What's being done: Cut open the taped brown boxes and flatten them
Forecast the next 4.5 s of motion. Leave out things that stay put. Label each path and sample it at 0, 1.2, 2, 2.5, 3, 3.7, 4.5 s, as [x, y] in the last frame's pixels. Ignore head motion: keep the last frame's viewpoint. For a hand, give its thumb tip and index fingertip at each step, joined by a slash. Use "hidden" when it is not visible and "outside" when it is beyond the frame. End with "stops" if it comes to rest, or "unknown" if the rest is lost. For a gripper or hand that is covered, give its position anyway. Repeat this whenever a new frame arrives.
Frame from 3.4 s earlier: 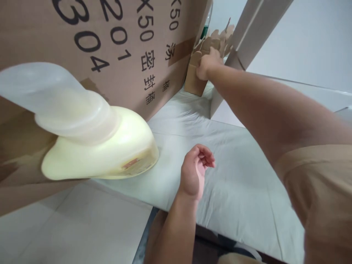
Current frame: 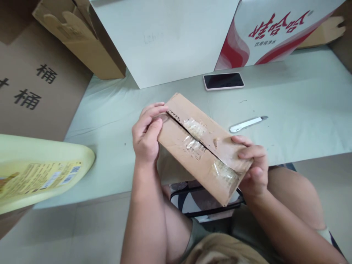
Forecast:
small brown cardboard box: [202, 148] [201, 149] [207, 101] [214, 140] [213, 146] [211, 147] [217, 153]
white utility knife: [247, 124] [247, 124] [247, 124] [247, 124] [247, 124] [242, 127] [260, 145]
left hand: [161, 118]/[167, 110] [160, 119]/[172, 116] [157, 111]/[170, 123] [180, 121]/[180, 126] [181, 125]/[182, 108] [179, 125]/[181, 111] [194, 130]/[193, 111]
right hand: [250, 168]/[236, 160] [242, 164]/[235, 162] [236, 174]/[229, 132] [235, 152]/[220, 129] [241, 154]/[222, 141] [234, 138]/[225, 127] [261, 161]/[251, 146]

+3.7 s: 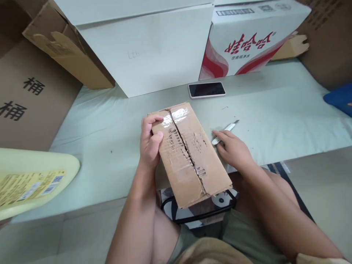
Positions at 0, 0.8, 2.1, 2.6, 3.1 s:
small brown cardboard box: [190, 154] [192, 160] [194, 162] stops
white utility knife: [225, 132] [214, 157] [203, 149] [197, 150] [199, 152]
left hand: [160, 134]/[161, 121] [170, 139]/[170, 122] [170, 143]/[172, 131] stops
right hand: [217, 143]/[210, 133] [216, 167]/[204, 155] [198, 152]/[190, 148] [194, 155]/[188, 151] [199, 154]/[189, 154]

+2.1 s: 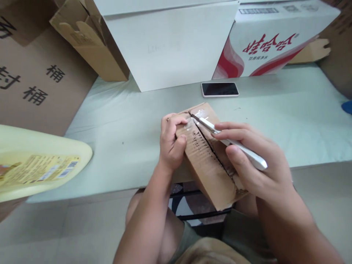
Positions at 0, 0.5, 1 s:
white utility knife: [230, 142] [223, 143] [224, 145]

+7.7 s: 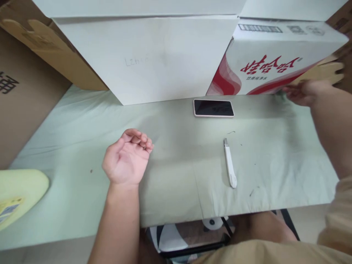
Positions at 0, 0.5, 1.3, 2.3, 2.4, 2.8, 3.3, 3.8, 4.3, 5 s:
small brown cardboard box: [58, 55] [58, 55] [47, 52] [187, 175] [187, 179] [194, 180] [179, 142] [186, 154] [199, 184] [193, 188]
left hand: [122, 137]/[136, 135] [74, 154]/[107, 146] outside/[24, 176] [108, 170]/[145, 153] [123, 162]/[143, 148] [144, 155]/[154, 149] [140, 143]/[156, 147] unknown

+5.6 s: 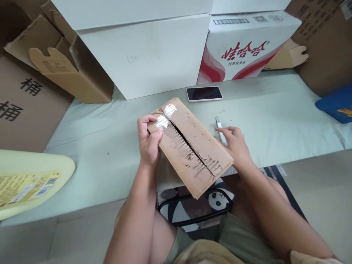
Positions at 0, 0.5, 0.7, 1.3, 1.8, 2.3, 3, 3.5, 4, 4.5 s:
small brown cardboard box: [191, 147] [194, 148] [194, 149] [202, 161] [200, 161] [196, 164] stops
white utility knife: [221, 131] [232, 120] [261, 125] [276, 168] [240, 161] [212, 153] [206, 154] [211, 157] [213, 159] [211, 161]
left hand: [161, 130]/[154, 122] [165, 129]/[159, 121] [165, 130]/[161, 122] [177, 136]/[175, 127] [177, 136]/[176, 127] [178, 139]/[176, 129] stops
right hand: [214, 139]/[214, 132] [231, 137]/[229, 127] [251, 145]/[256, 134] [277, 198]/[286, 193] [219, 174]/[222, 154] [205, 161]/[198, 146] [206, 161]/[192, 151] [207, 162]/[197, 154] [209, 163]/[200, 156] [209, 163]/[199, 156]

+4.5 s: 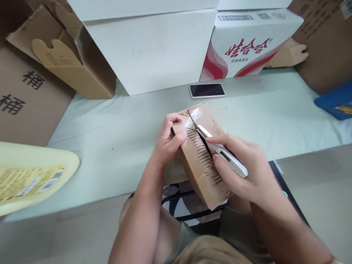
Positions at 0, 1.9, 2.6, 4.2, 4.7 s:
small brown cardboard box: [202, 157] [192, 132] [192, 118] [183, 136] [169, 122]
left hand: [185, 133]/[181, 122] [146, 110]/[148, 115] [156, 122]/[152, 122] [145, 116]/[145, 120] [113, 106]/[131, 101]
right hand: [217, 154]/[208, 147] [240, 143]/[224, 129] [204, 143]/[209, 134] [234, 124]/[228, 123] [225, 125]/[230, 116]

